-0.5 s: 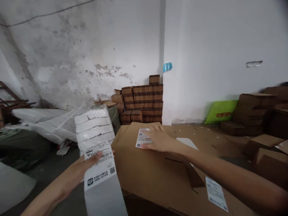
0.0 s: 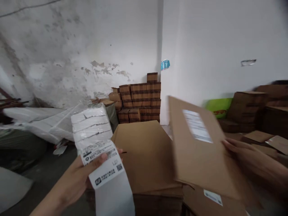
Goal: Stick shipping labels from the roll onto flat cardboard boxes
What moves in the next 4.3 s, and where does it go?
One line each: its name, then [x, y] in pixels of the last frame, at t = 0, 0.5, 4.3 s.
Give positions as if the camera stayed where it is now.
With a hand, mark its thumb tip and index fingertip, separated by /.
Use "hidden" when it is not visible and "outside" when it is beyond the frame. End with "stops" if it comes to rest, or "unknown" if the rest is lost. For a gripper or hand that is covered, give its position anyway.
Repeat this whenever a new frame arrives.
strip of shipping labels: [108, 175] [121, 174] [106, 176]
flat cardboard box: [202, 150] [198, 191] hidden
white shipping label: [197, 126] [202, 197] hidden
left hand: [107, 151]/[113, 146] [125, 159]/[128, 144] [112, 158]/[118, 147]
right hand: [211, 137]/[205, 139] [149, 137]/[146, 123] [163, 146]/[163, 130]

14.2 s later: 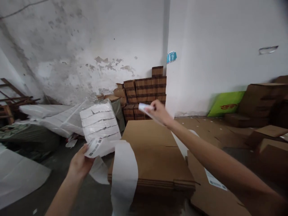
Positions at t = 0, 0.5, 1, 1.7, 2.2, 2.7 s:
strip of shipping labels: [112, 155] [118, 171] [127, 157] [115, 153] [116, 167] [119, 163]
flat cardboard box: [153, 150] [159, 152] [168, 156] [192, 167] stops
white shipping label: [149, 112] [152, 133] [165, 143] [201, 169] stops
white shipping label: hidden hidden [118, 135] [135, 126] [147, 134] [148, 129]
left hand: [92, 146]/[97, 140] [120, 151]/[122, 153] [126, 140]/[125, 133] [97, 145]/[101, 138] [119, 147]/[124, 148] [117, 141]/[122, 140]
right hand: [146, 113]/[147, 112] [173, 137]/[172, 142] unknown

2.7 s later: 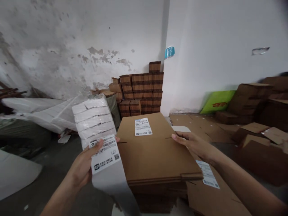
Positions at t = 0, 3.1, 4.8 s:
strip of shipping labels: [108, 165] [127, 179] hidden
flat cardboard box: hidden [150, 118] [189, 173]
left hand: [106, 140]/[113, 139] [140, 174]/[142, 161] unknown
right hand: [173, 134]/[164, 134] [181, 124]/[175, 122] [131, 114]/[133, 112]

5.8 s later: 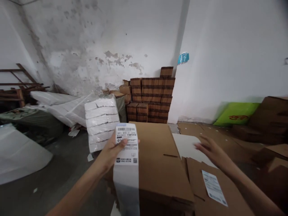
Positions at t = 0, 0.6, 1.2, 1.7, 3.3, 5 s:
strip of shipping labels: [126, 157] [121, 152] [122, 169] [129, 161] [135, 162] [137, 158]
flat cardboard box: [155, 159] [155, 159] [166, 167] [207, 185] hidden hidden
white shipping label: [126, 143] [142, 128] [159, 140] [208, 180] hidden hidden
left hand: [131, 139]/[131, 131] [102, 138]/[107, 134] [121, 144]/[125, 144] [132, 146]/[133, 139] [137, 149]/[136, 139] [140, 153]/[142, 147]
right hand: [184, 142]/[184, 130] [151, 123]/[149, 126] [185, 143]/[184, 147] [181, 142]/[180, 131] [182, 144]/[182, 129] [169, 145]/[168, 133]

